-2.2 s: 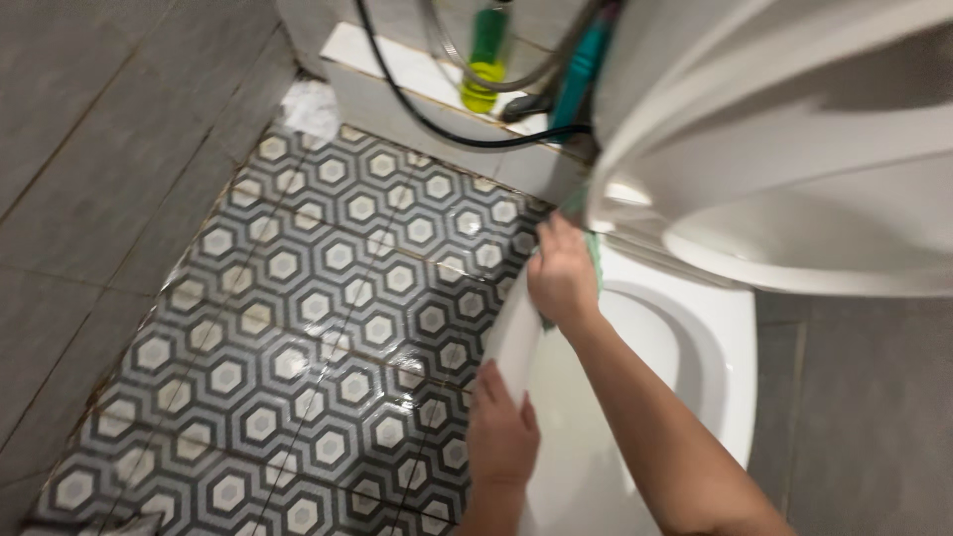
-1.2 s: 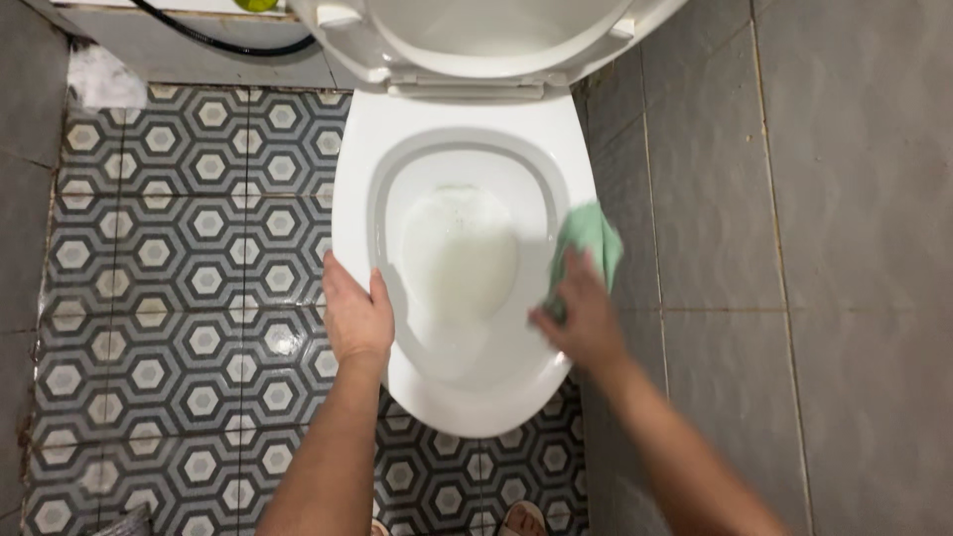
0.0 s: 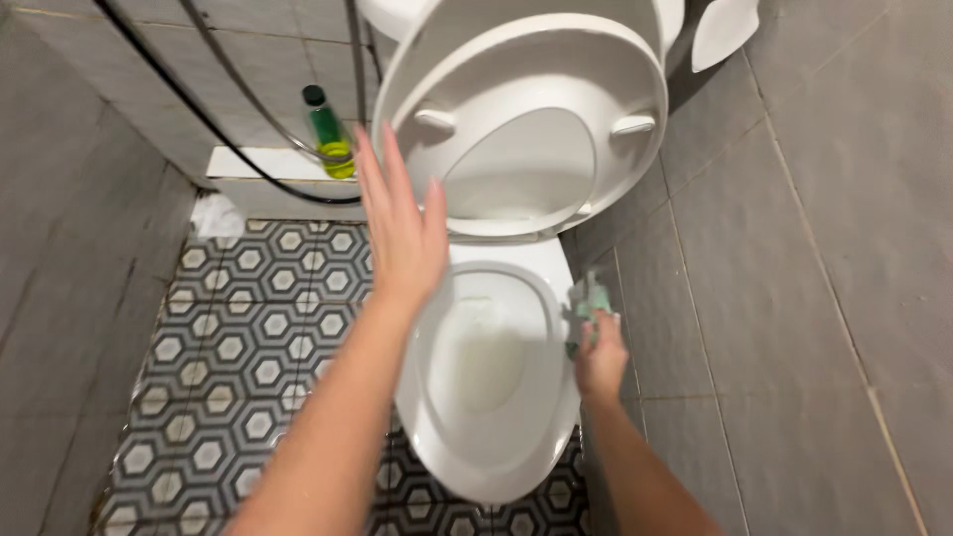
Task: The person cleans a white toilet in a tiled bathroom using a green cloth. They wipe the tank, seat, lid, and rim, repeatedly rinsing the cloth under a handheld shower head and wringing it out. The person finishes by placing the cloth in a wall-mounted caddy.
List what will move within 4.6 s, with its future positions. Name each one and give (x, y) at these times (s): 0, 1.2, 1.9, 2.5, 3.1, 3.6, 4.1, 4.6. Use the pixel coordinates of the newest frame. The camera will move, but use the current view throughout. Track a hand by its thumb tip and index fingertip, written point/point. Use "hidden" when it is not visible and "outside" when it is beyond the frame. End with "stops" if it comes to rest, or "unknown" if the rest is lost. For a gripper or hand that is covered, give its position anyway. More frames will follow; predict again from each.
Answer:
green cleaning cloth: (590, 305) (546, 171) (443, 208) (542, 79) (635, 79) (605, 182) (533, 186) (487, 208)
white toilet seat: (521, 137) (551, 62) (558, 78) (584, 35) (572, 51) (573, 64) (578, 62) (582, 60)
white toilet lid: (521, 112) (556, 56) (557, 72) (565, 38) (573, 41) (580, 50) (598, 37) (598, 37)
left hand: (433, 190)/(382, 134) (403, 90)/(413, 5) (406, 101)/(431, 17) (496, 16)/outside outside outside unknown
right hand: (582, 323)/(588, 309) (550, 195)/(539, 169) (459, 191)/(463, 179) (572, 29)/(564, 47) (631, 116)/(619, 92) (612, 214)/(610, 203) (541, 199)/(533, 186) (502, 221)/(489, 221)

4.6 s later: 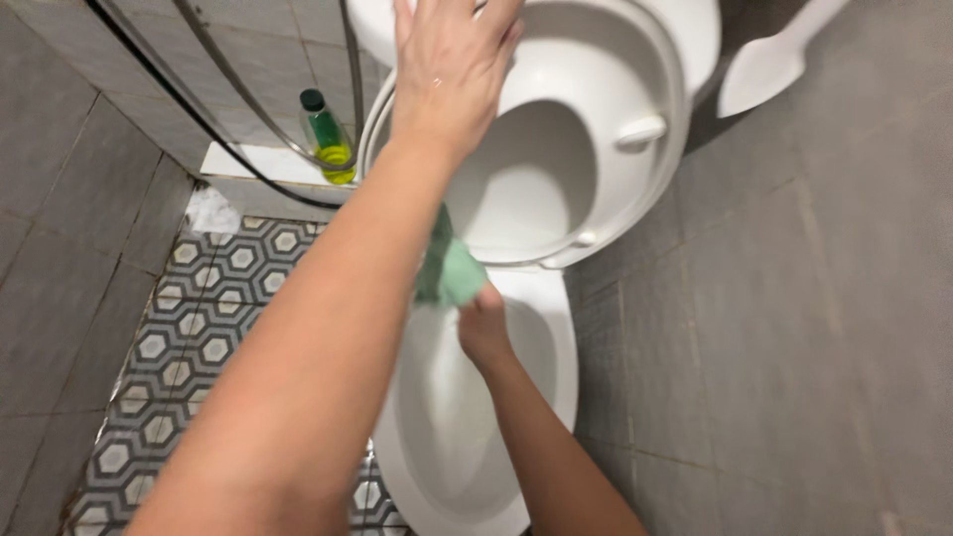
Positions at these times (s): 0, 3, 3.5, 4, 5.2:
green cleaning cloth: (450, 268) (578, 245) (572, 250) (569, 243) (538, 102)
right hand: (464, 283)/(453, 281) (574, 244)/(586, 244) (567, 242)/(562, 252) (565, 243)/(576, 231) (530, 158)/(537, 127)

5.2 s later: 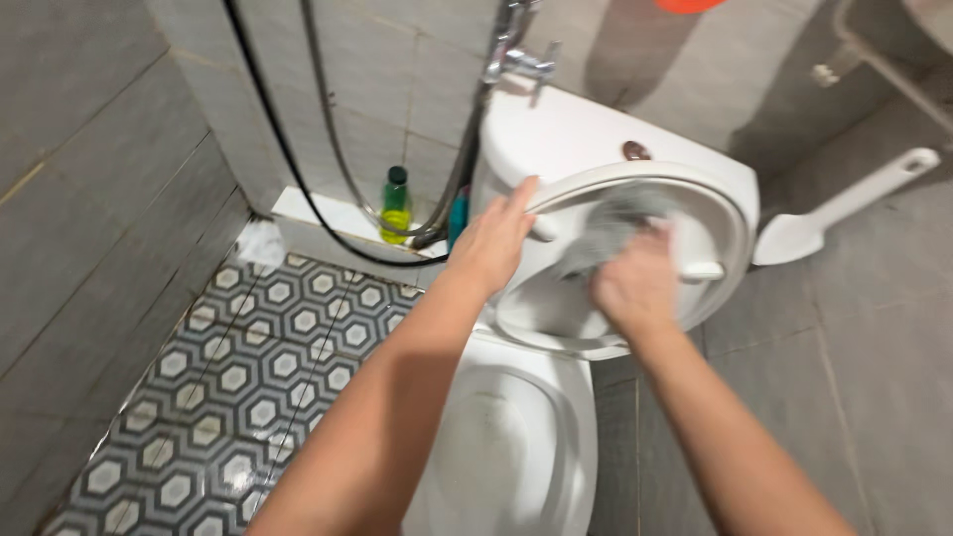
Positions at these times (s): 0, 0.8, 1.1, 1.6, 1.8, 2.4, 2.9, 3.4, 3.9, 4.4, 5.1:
green cleaning cloth: (616, 229) (671, 290) (614, 334) (711, 396) (707, 394) (561, 414) (544, 336) (542, 338) (579, 398) (412, 231) (194, 193)
white toilet seat: (603, 268) (579, 266) (582, 269) (611, 305) (578, 386) (499, 453) stops
left hand: (531, 220)/(535, 179) (630, 228)/(654, 168) (628, 234)/(666, 180) (662, 299)/(657, 264) (623, 426)/(609, 394) (441, 466)/(444, 420) (438, 433)/(426, 402) (439, 434)/(428, 402) (458, 436)/(434, 403) (384, 217)/(389, 203) (113, 169)/(177, 192)
right hand: (604, 273)/(610, 248) (663, 311)/(735, 261) (645, 341)/(652, 299) (750, 389)/(712, 376) (740, 379)/(695, 365) (548, 438)/(581, 396) (522, 346)/(531, 317) (519, 346)/(532, 324) (591, 414)/(586, 393) (453, 248)/(412, 251) (194, 171)/(218, 204)

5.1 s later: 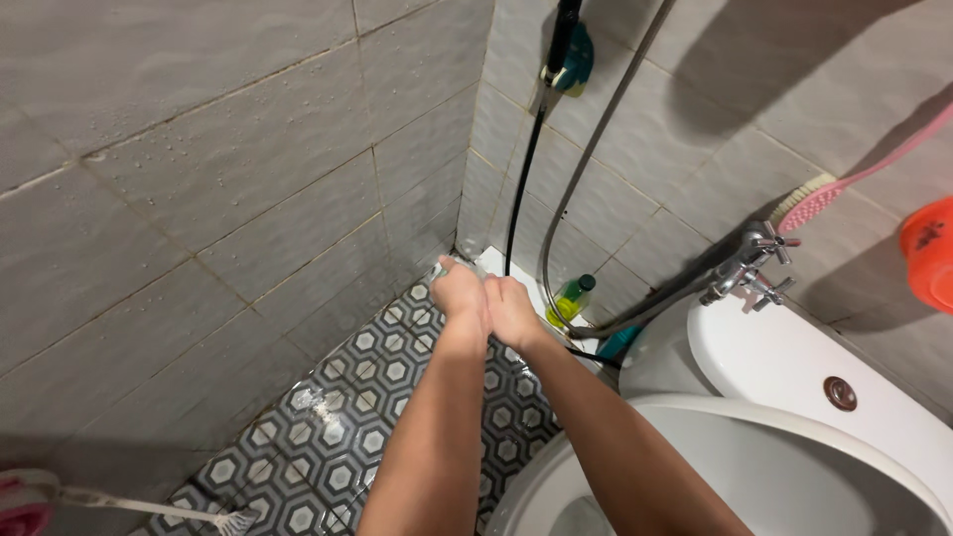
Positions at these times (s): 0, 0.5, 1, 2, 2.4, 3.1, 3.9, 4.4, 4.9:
green cleaning cloth: (476, 286) (538, 289) (668, 327) (640, 350) (659, 332) (634, 333) (498, 293) (597, 320) (653, 352)
left hand: (441, 256)/(462, 275) (527, 258)/(533, 260) (674, 305)/(660, 301) (653, 323)/(641, 327) (651, 311)/(659, 324) (609, 278)/(623, 303) (455, 236)/(478, 256) (606, 305)/(590, 302) (657, 317)/(645, 325)
right hand: (488, 276)/(485, 296) (616, 288)/(615, 271) (755, 252)/(755, 242) (649, 345)/(636, 330) (681, 335)/(674, 338) (741, 271)/(761, 276) (505, 273)/(501, 295) (774, 247)/(802, 237) (773, 264)/(774, 239)

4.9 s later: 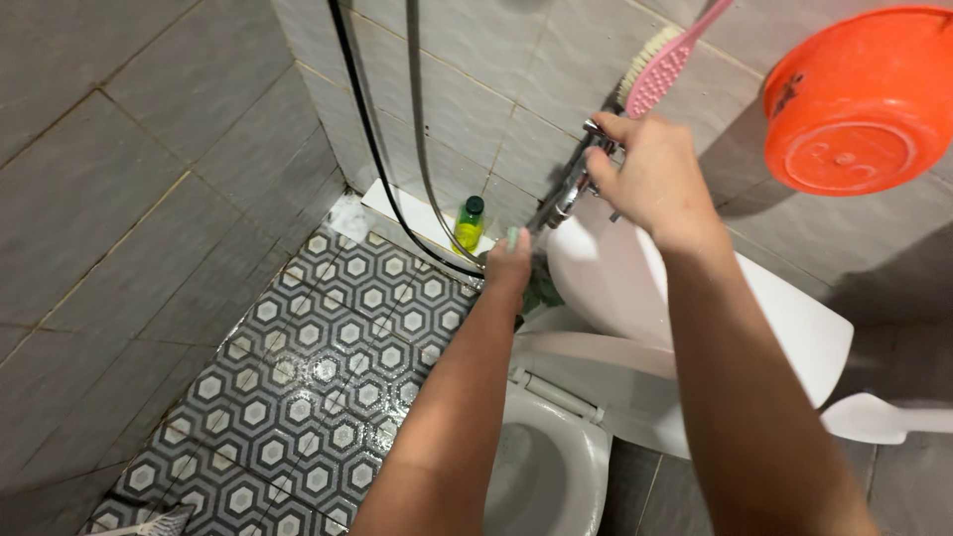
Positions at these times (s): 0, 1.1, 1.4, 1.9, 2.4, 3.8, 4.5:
green cleaning cloth: (530, 271) (527, 272) (530, 275) (435, 248) (284, 233) (501, 240) outside
left hand: (525, 232)/(523, 242) (512, 229)/(531, 239) (522, 239)/(531, 238) (384, 175)/(419, 200) (175, 150)/(232, 194) (513, 157)/(509, 139) outside
right hand: (595, 157)/(597, 123) (602, 172)/(624, 173) (574, 144)/(618, 153) (468, 208)/(427, 211) (280, 197)/(292, 222) (541, 213)/(567, 190) outside/(747, 512)

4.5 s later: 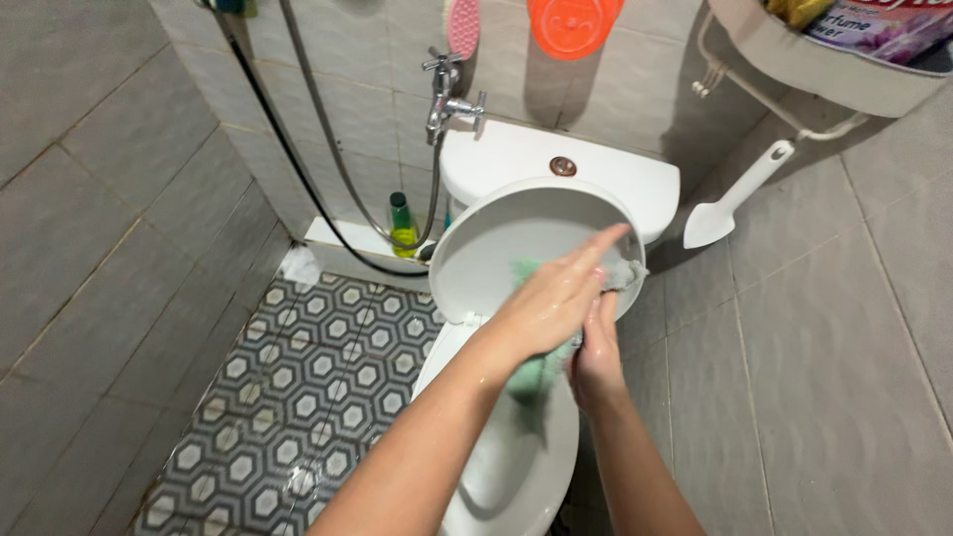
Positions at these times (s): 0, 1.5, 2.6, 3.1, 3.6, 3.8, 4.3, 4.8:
green cleaning cloth: (548, 339) (553, 359) (439, 478) (567, 461) (683, 358) (704, 354) (620, 446) (492, 386)
white toilet lid: (533, 253) (546, 275) (489, 337) (489, 337) (561, 279) (553, 315) (500, 460) (492, 431)
left hand: (597, 272)/(617, 227) (474, 220)/(475, 219) (414, 428)/(400, 406) (430, 435)/(410, 403) (571, 180)/(554, 147) (557, 234)/(545, 228) (444, 451)/(402, 433) (466, 425)/(444, 397)
right hand: (592, 296)/(598, 269) (524, 359)/(525, 331) (415, 504)/(411, 475) (549, 482)/(578, 467) (730, 361)/(710, 336) (742, 336)/(714, 321) (606, 461)/(611, 450) (479, 400)/(473, 377)

